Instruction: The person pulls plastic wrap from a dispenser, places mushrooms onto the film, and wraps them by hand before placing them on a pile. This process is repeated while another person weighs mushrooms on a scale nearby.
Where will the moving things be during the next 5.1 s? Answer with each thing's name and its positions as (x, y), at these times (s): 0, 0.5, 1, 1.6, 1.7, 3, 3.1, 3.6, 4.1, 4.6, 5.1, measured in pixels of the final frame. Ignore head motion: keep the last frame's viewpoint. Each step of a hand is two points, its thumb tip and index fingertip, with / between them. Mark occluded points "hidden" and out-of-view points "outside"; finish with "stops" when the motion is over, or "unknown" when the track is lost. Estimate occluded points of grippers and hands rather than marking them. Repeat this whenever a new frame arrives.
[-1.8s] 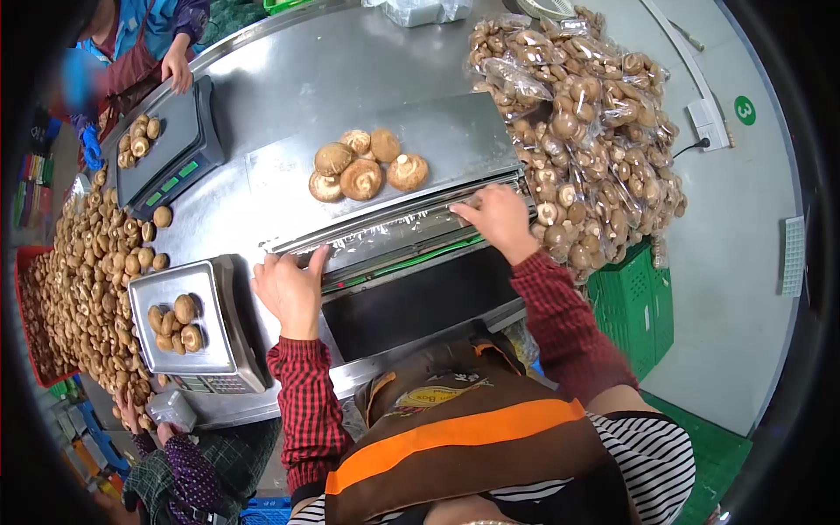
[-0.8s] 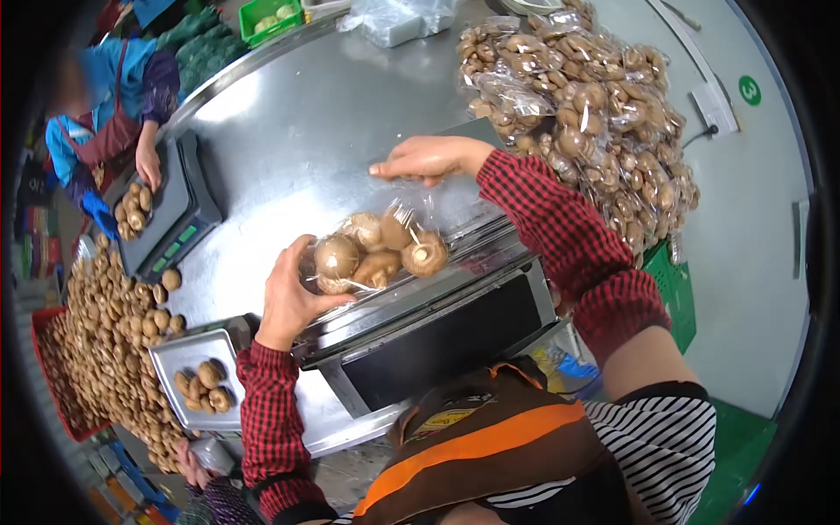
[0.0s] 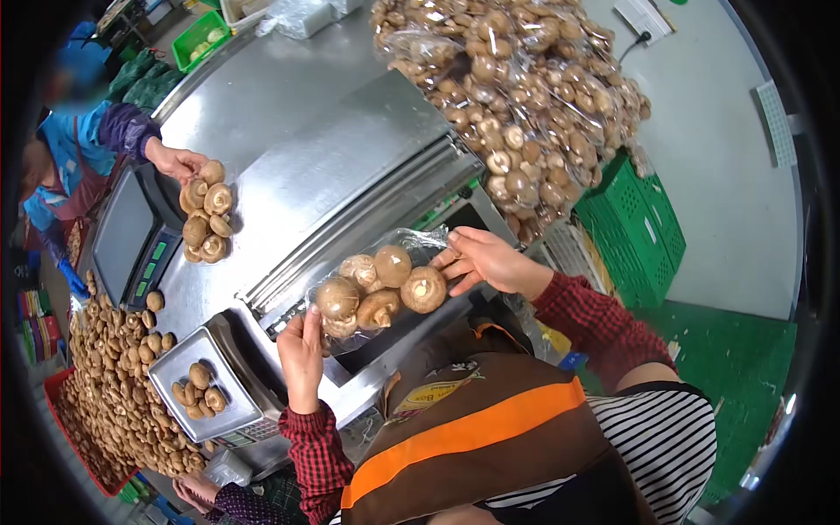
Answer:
clear tray of mushrooms: (378, 289) (431, 306) (444, 376) hidden hidden hidden hidden hidden hidden hidden hidden
clear tray of mushrooms: (206, 213) (206, 213) (206, 213) (206, 213) (206, 213) (206, 213) (206, 213) (311, 197) (308, 191) (385, 287) (448, 328)
left hand: (311, 305)/(319, 332) (379, 287)/(369, 307) (404, 346)/(458, 348) (212, 400)/(215, 394) (191, 389)/(189, 385) (270, 308)/(280, 332) (210, 315)/(233, 342) (283, 242)/(248, 200) (246, 232)/(257, 241) (314, 315)/(327, 333) (414, 298)/(417, 306)
right hand: (448, 232)/(439, 248) (484, 274)/(481, 279) (487, 347)/(467, 316) (267, 134)/(261, 143) (194, 159)/(203, 146) (419, 191)/(435, 203) (423, 142)/(443, 160) (317, 106)/(325, 127) (354, 124)/(356, 135) (456, 243)/(456, 255) (459, 334)/(448, 315)

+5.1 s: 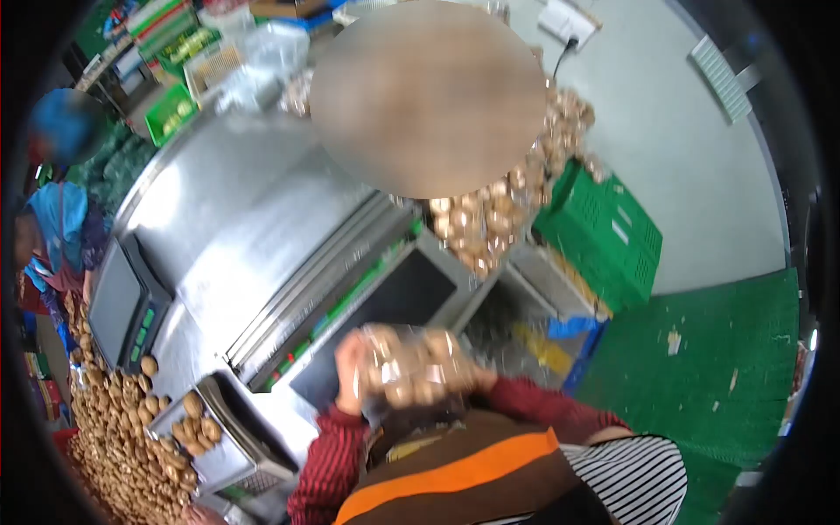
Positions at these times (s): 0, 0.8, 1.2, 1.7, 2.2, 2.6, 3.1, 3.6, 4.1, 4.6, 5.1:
clear tray of mushrooms: (196, 425) (196, 425) (202, 427) (200, 437) (224, 273) (253, 258) (253, 258) (256, 261) (258, 260) (353, 343) (408, 374)
left hand: (370, 341)/(375, 348) (183, 455)/(186, 448) (177, 436)/(181, 437) (183, 447)/(185, 450) (198, 290)/(194, 295) (227, 339)/(221, 348) (147, 349)/(162, 370) (259, 302)/(215, 268) (224, 302)/(236, 312) (295, 365)/(307, 379) (362, 355)/(366, 365)
right hand: (427, 370)/(414, 354) (206, 270)/(199, 287) (198, 413)/(199, 389) (186, 411)/(203, 403) (232, 248)/(251, 215) (337, 227)/(357, 219) (295, 143)/(302, 163) (256, 193)/(276, 207) (290, 199)/(293, 210) (404, 297)/(415, 308) (413, 371)/(405, 365)

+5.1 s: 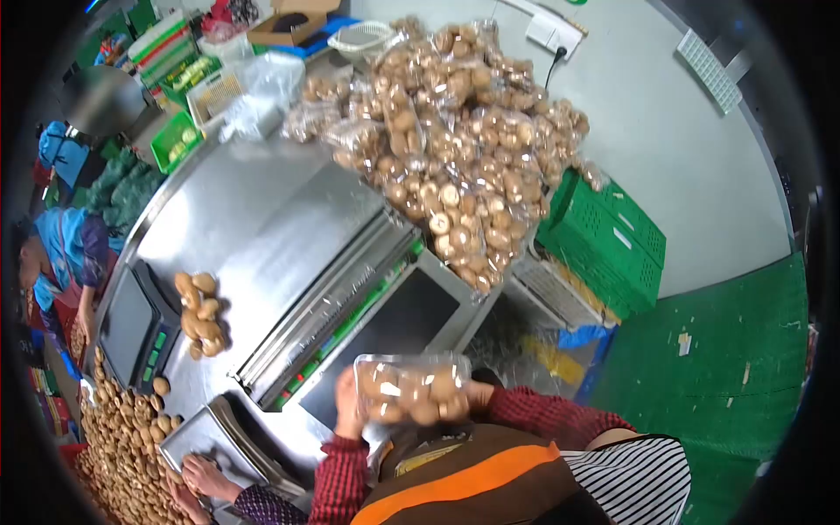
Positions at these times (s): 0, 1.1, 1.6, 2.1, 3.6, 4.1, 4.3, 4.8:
clear tray of mushrooms: (199, 315) (199, 313) (263, 279) (263, 279) (331, 348) (409, 364) (418, 381) (355, 340)
left hand: (368, 373)/(371, 382) (220, 318)/(176, 337) (264, 324)/(212, 302) (267, 381)/(274, 396) (276, 371)/(291, 386) (351, 357)/(344, 367) (371, 362)/(381, 365) (321, 344)/(351, 323)
right hand: (417, 386)/(408, 381) (176, 302)/(177, 292) (293, 230)/(298, 211) (362, 265)/(379, 270) (378, 295)/(376, 311) (457, 322)/(453, 330) (421, 385)/(416, 382) (376, 298)/(369, 286)

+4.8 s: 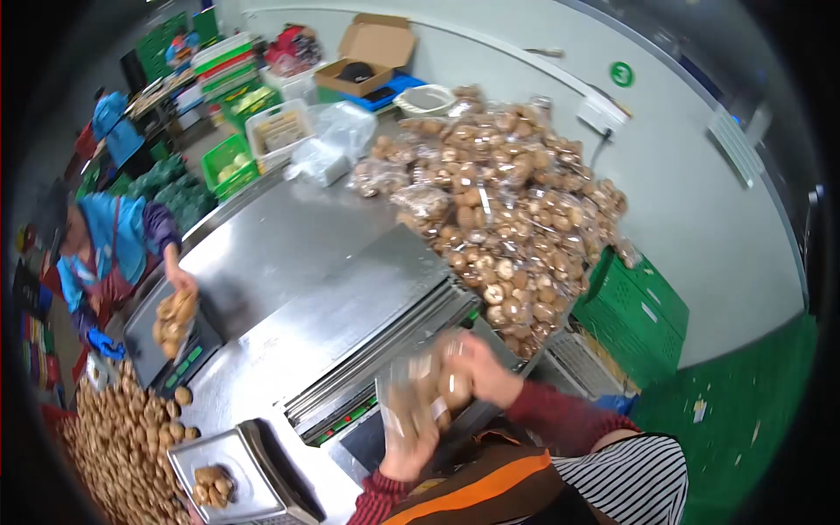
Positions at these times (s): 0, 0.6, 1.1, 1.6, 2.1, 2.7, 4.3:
clear tray of mushrooms: (175, 322) (242, 343) (329, 328) (329, 328) (327, 330) (328, 335) (399, 225)
left hand: (391, 391)/(417, 375) (276, 351)/(216, 355) (327, 362)/(273, 331) (289, 413)/(294, 438) (320, 363)/(287, 333) (289, 364)/(293, 373) (301, 413)/(318, 398)
right hand: (447, 355)/(440, 344) (228, 316)/(222, 305) (366, 289)/(373, 271) (428, 317)/(446, 325) (333, 271)/(336, 281) (369, 281)/(367, 289) (439, 226)/(423, 229)

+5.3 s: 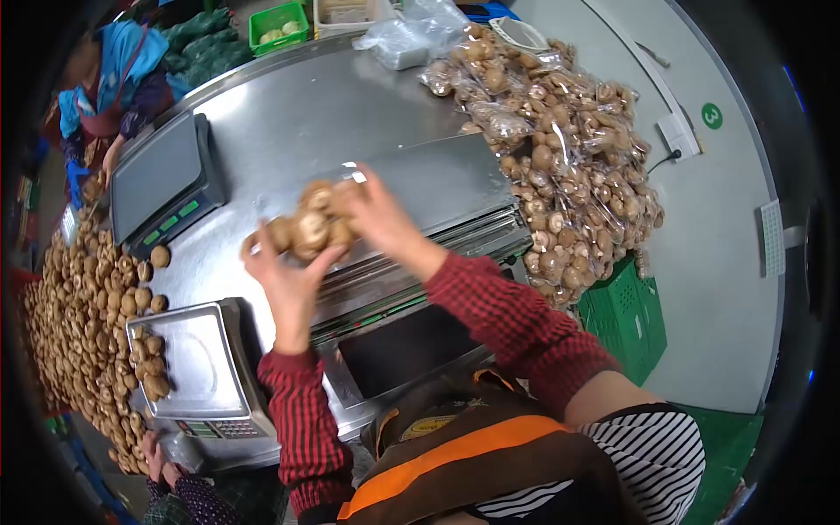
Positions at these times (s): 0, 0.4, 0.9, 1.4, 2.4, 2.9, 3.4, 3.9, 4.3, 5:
clear tray of mushrooms: (307, 228) (396, 202) (396, 202) (388, 212) (449, 336) (475, 404) (507, 127) hidden hidden (524, 67)
clear tray of mushrooms: (150, 365) (150, 365) (150, 365) (150, 365) (150, 365) (150, 365) (150, 365) (147, 362) (155, 358) (379, 208)
left hand: (335, 250)/(263, 222) (342, 257)/(301, 252) (295, 281)/(294, 318) (368, 246)/(341, 197) (385, 336)/(384, 360) (468, 373)/(480, 360) (315, 313)/(340, 296) (166, 384)/(138, 385) (174, 379)/(138, 373) (377, 251)/(319, 211)
right hand: (337, 191)/(351, 174) (460, 199)/(469, 190) (521, 197)/(534, 215) (410, 155)/(410, 172) (513, 308)/(512, 319) (483, 385)/(471, 373) (533, 168)/(510, 163) (137, 326)/(150, 313) (136, 346)/(151, 318) (415, 176)/(428, 178)

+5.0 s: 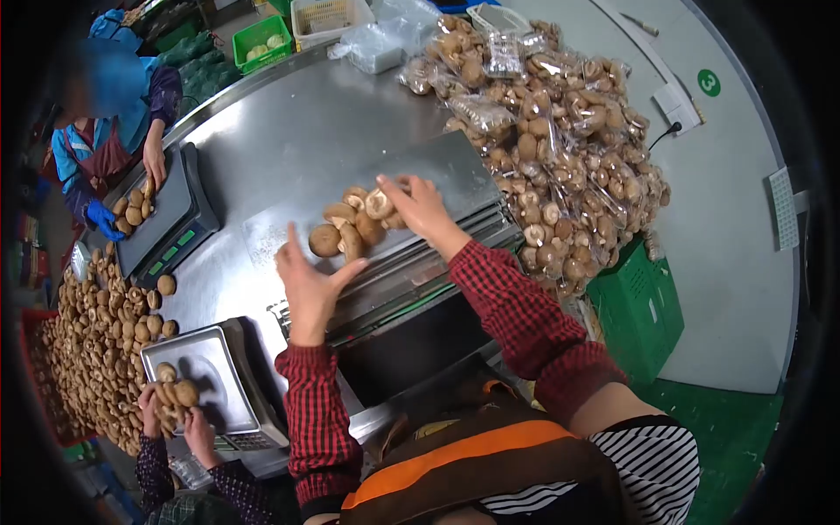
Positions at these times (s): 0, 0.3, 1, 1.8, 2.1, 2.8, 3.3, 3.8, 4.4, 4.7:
clear tray of mushrooms: (357, 222) (357, 222) (355, 221) (373, 248) (406, 323) (460, 430) (526, 123) hidden hidden hidden
clear tray of mushrooms: (134, 206) (134, 206) (134, 206) (134, 206) (134, 206) (134, 206) (134, 206) (276, 225) (336, 226) (336, 226)
left hand: (355, 267)/(295, 234) (321, 315)/(306, 329) (314, 232)/(302, 208) (309, 268)/(315, 279) (347, 340)/(353, 358) (428, 403)/(440, 397) (344, 271)/(375, 260) (299, 241)/(222, 245) (289, 299)/(269, 298) (315, 317)/(309, 335)
right hand: (387, 187)/(407, 185) (460, 240)/(479, 240) (385, 149)/(380, 161) (433, 200)/(430, 207) (469, 294)/(466, 304) (465, 410)/(449, 399) (567, 138)/(548, 131) (249, 174)/(241, 152) (430, 214)/(446, 201) (448, 248)/(466, 255)

